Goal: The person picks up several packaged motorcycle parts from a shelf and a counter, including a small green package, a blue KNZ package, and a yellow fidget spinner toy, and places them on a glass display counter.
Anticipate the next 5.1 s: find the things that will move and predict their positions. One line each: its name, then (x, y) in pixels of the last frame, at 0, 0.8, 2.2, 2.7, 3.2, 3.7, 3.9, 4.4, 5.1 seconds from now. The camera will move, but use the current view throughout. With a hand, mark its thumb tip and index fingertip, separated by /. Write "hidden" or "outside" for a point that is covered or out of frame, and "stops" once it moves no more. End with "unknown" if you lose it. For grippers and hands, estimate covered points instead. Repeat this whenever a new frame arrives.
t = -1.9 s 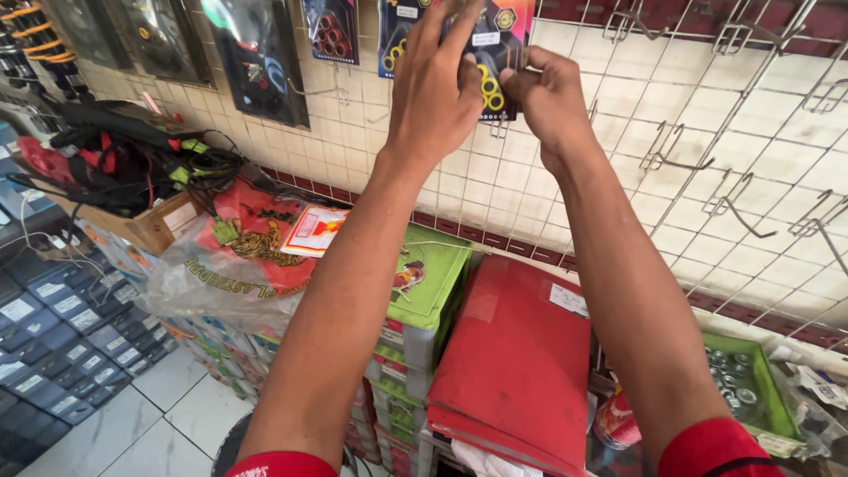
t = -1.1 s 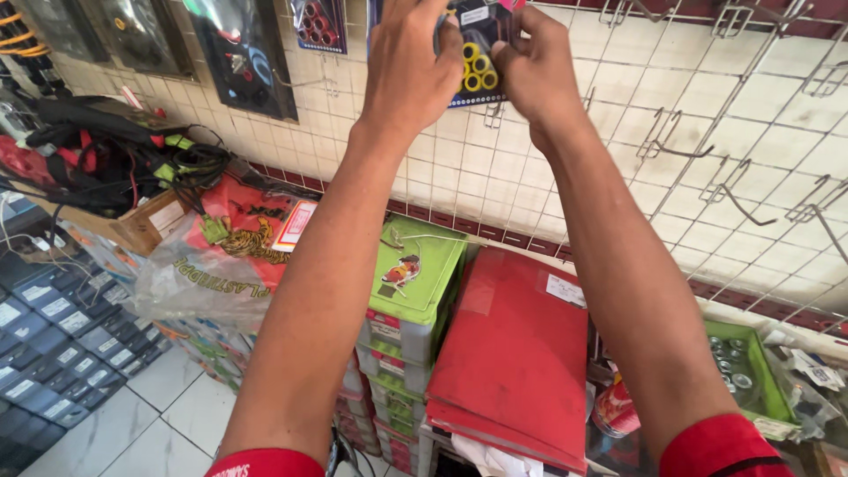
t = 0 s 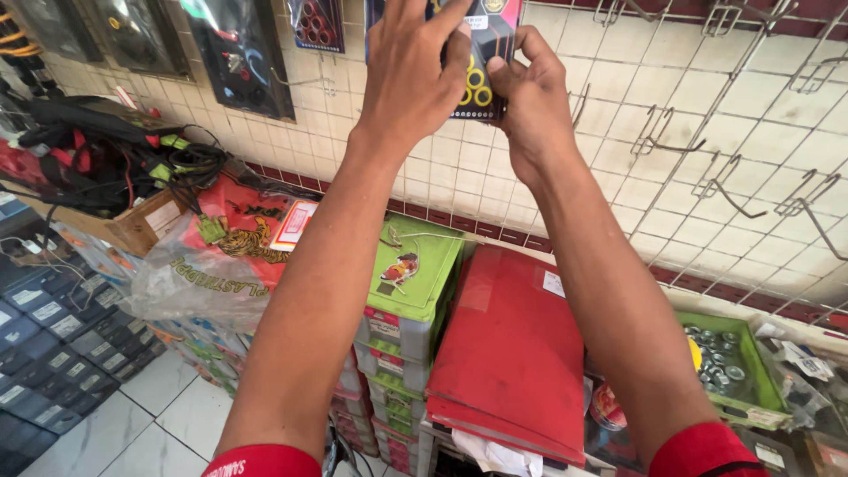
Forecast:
blister pack of yellow roller weights: (473, 60) (387, 272) outside hidden hidden hidden hidden hidden hidden
left hand: (461, 33)/outside (374, 295)/(367, 291) outside unknown
right hand: (491, 59)/(490, 42) (411, 289)/(402, 271) outside unknown

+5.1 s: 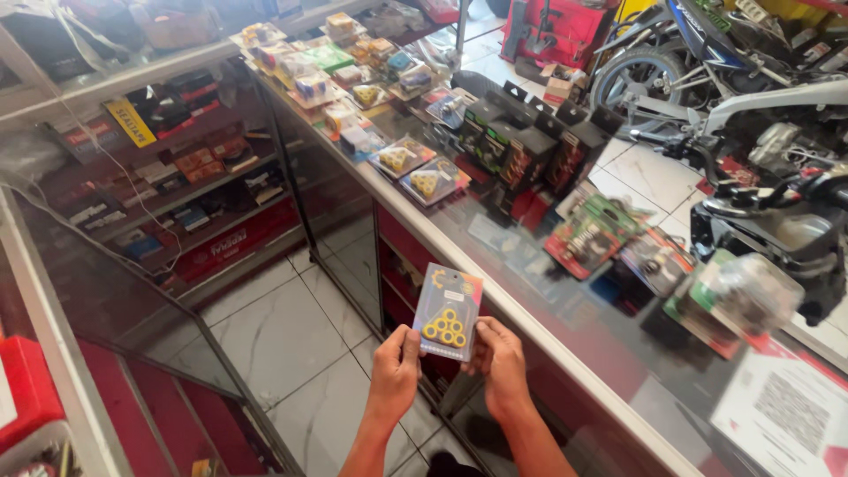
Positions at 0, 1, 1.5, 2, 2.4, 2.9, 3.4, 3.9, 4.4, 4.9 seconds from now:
blister pack of yellow roller weights: (448, 311) (472, 210) (460, 191) (457, 191) (455, 192) (454, 188) (451, 194) hidden hidden hidden
left hand: (417, 327)/(421, 351) (446, 213)/(436, 226) (441, 217)/(438, 200) (461, 175)/(473, 155) (459, 177)/(465, 168) (454, 172)/(468, 158) (468, 258)/(490, 255) (547, 439)/(580, 446) outside outside
right hand: (482, 321)/(468, 324) (453, 241)/(484, 220) (446, 218)/(473, 209) (440, 214)/(469, 198) (438, 214)/(467, 198) (436, 216)/(469, 197) (467, 279)/(493, 268) (542, 462)/(586, 468) outside outside

